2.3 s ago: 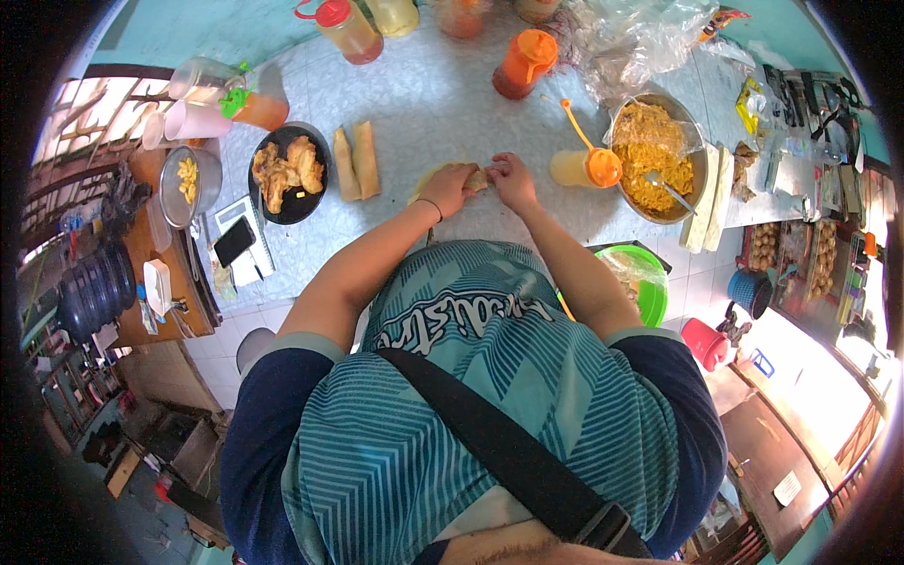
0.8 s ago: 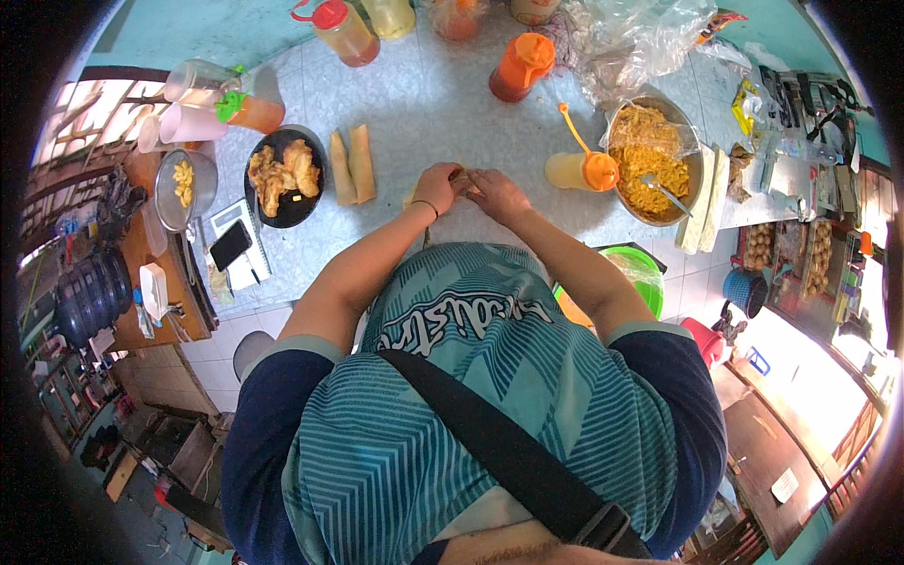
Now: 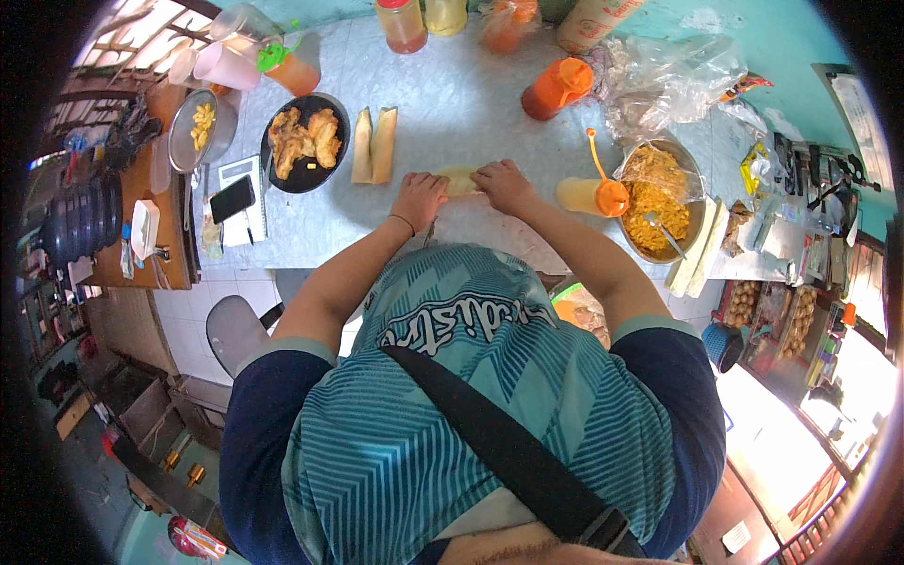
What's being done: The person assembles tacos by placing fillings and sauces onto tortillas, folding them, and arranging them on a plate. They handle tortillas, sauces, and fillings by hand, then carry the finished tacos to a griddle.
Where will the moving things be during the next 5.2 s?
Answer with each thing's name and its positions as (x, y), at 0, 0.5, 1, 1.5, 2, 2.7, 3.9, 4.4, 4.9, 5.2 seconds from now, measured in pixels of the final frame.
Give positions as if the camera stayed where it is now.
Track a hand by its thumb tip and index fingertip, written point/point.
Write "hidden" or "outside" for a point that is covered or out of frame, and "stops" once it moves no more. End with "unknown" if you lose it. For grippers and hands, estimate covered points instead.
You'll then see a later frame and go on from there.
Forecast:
rolled filled tortilla: (458, 182) (444, 181) (439, 181) (409, 147) (409, 144) (415, 146) (516, 411) (533, 483) (579, 501) (604, 502)
rolled filled tortilla: (384, 145) (384, 145) (384, 145) (385, 143) (388, 143) (385, 147) (509, 418) (538, 491) (588, 506) (614, 505)
rolled filled tortilla: (362, 147) (362, 147) (362, 147) (369, 141) (380, 144) (374, 149) (508, 386) (544, 471) (587, 494) (613, 494)
left hand: (445, 200)/(446, 181) (429, 176)/(418, 167) (444, 171)/(438, 175) (379, 150)/(363, 145) (390, 139)/(381, 143) (386, 148)/(393, 140) (503, 407)/(517, 379) (531, 478)/(542, 465) (579, 495)/(585, 484) (605, 497)/(610, 488)
right hand: (482, 191)/(473, 178) (469, 178)/(460, 174) (444, 180)/(443, 170) (409, 150)/(408, 147) (401, 138)/(414, 139) (416, 132)/(409, 137) (533, 424)/(528, 395) (540, 497)/(547, 475) (584, 509)/(589, 499) (603, 505)/(614, 498)

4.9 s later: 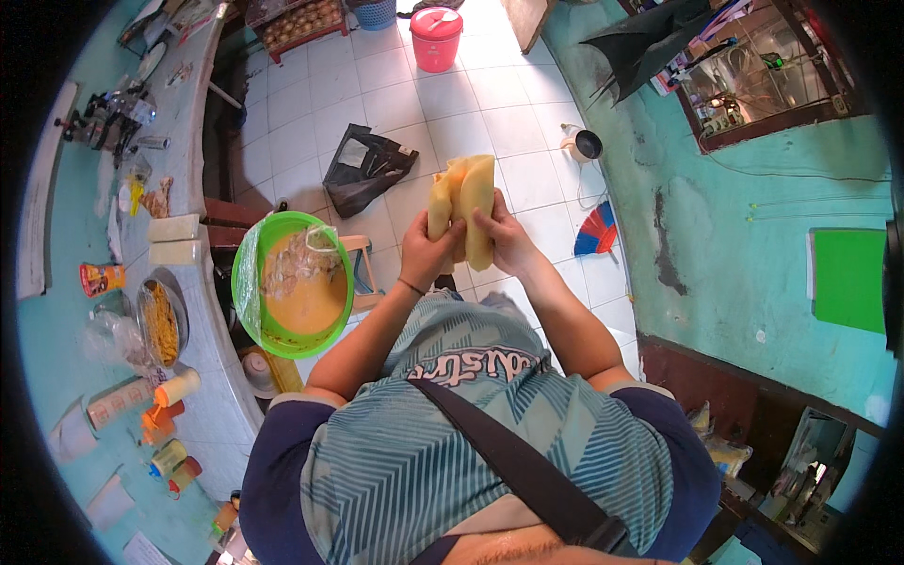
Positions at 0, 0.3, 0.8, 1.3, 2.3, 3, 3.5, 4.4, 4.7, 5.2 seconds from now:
rolled filled tortilla: (479, 212) (502, 131) (533, 12) outside outside outside outside outside outside outside
rolled filled tortilla: (458, 209) (477, 129) (491, 26) outside outside outside outside outside outside outside
rolled filled tortilla: (439, 218) (462, 135) (478, 27) outside outside outside hidden hidden hidden hidden
left hand: (461, 223)/(449, 210) (483, 139)/(475, 129) (488, 24)/(492, 29) outside outside outside outside outside outside outside
right hand: (476, 209)/(473, 189) (489, 144)/(494, 111) (525, 15)/(520, 9) outside outside outside outside outside stops

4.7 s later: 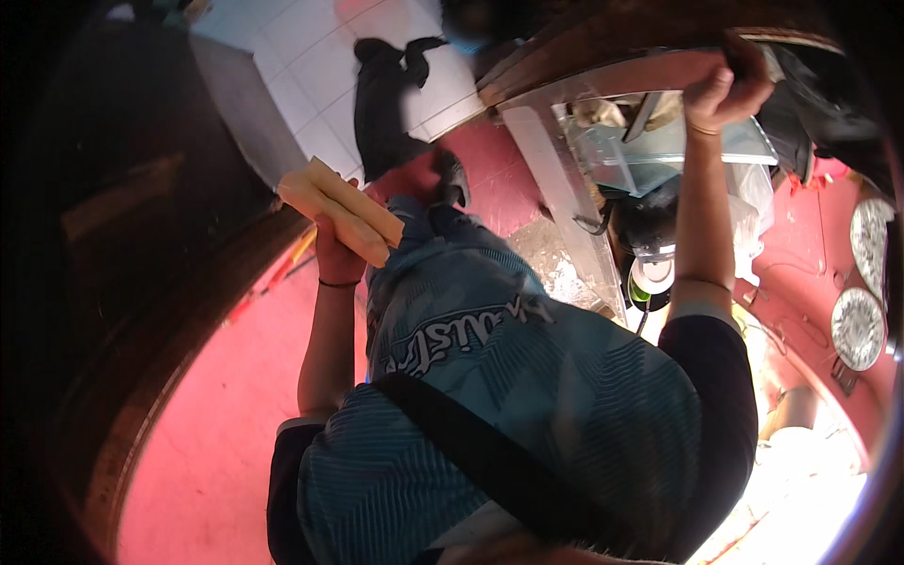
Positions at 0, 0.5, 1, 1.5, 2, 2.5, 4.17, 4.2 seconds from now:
rolled filled tortilla: (333, 219) (317, 237) (354, 239) (434, 388) (472, 463) (501, 474) (324, 529) (322, 529)
rolled filled tortilla: (356, 202) (339, 221) (370, 208) (422, 377) (457, 463) (489, 474) (320, 528) (317, 527)
left hand: (312, 225)/(350, 186) (288, 243)/(318, 195) (328, 261)/(349, 191) (428, 410)/(402, 369) (476, 476)/(447, 458) (507, 483)/(493, 472) (328, 527)/(321, 518) (325, 527)/(318, 517)
right hand: (724, 67)/(749, 51) (740, 77)/(739, 34) (502, 113)/(474, 108) (338, 217)/(342, 221) (293, 368)/(306, 356) (306, 384)/(317, 372) (326, 535)/(318, 532) (324, 534)/(315, 532)

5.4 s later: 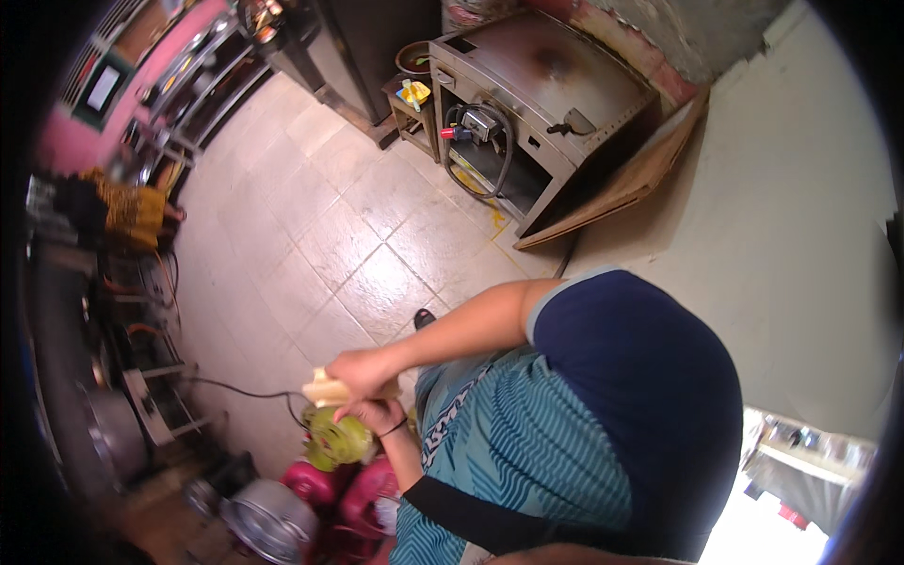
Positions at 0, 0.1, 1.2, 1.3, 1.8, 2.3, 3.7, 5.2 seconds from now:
rolled filled tortilla: (345, 391) (339, 358) (592, 88) (591, 86) (597, 96) (602, 102) (577, 75) (577, 83)
rolled filled tortilla: hidden hidden (407, 95) (414, 78) (432, 42) (434, 44) (445, 46) (566, 81)
rolled filled tortilla: hidden hidden (395, 97) (399, 80) (419, 41) (420, 43) (431, 46) (557, 78)
left hand: (330, 416)/(337, 368) (317, 387)/(329, 339) (365, 80)/(403, 90) (373, 62)/(411, 74) (400, 21)/(431, 40) (402, 23)/(432, 42) (435, 33)/(447, 45) (557, 78)/(552, 74)
right hand: (344, 410)/(340, 388) (340, 371)/(333, 352) (582, 85)/(601, 88) (579, 83)/(599, 86) (590, 94)/(607, 96) (604, 100)/(612, 106) (579, 75)/(590, 78) (575, 81)/(584, 87)

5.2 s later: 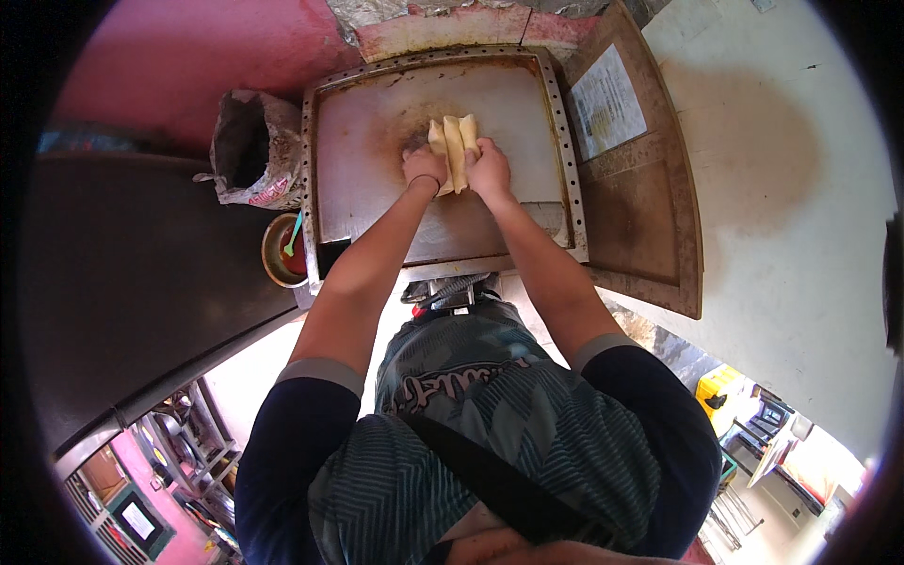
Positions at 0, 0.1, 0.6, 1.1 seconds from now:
rolled filled tortilla: (439, 157) (437, 157) (424, 156) (408, 153)
left hand: (442, 160)/(429, 154) (433, 158)/(423, 154) (435, 176)/(418, 161) (411, 163)/(397, 159)
right hand: (468, 151)/(480, 142) (464, 152)/(476, 144) (442, 158)/(462, 140) (446, 154)/(462, 138)

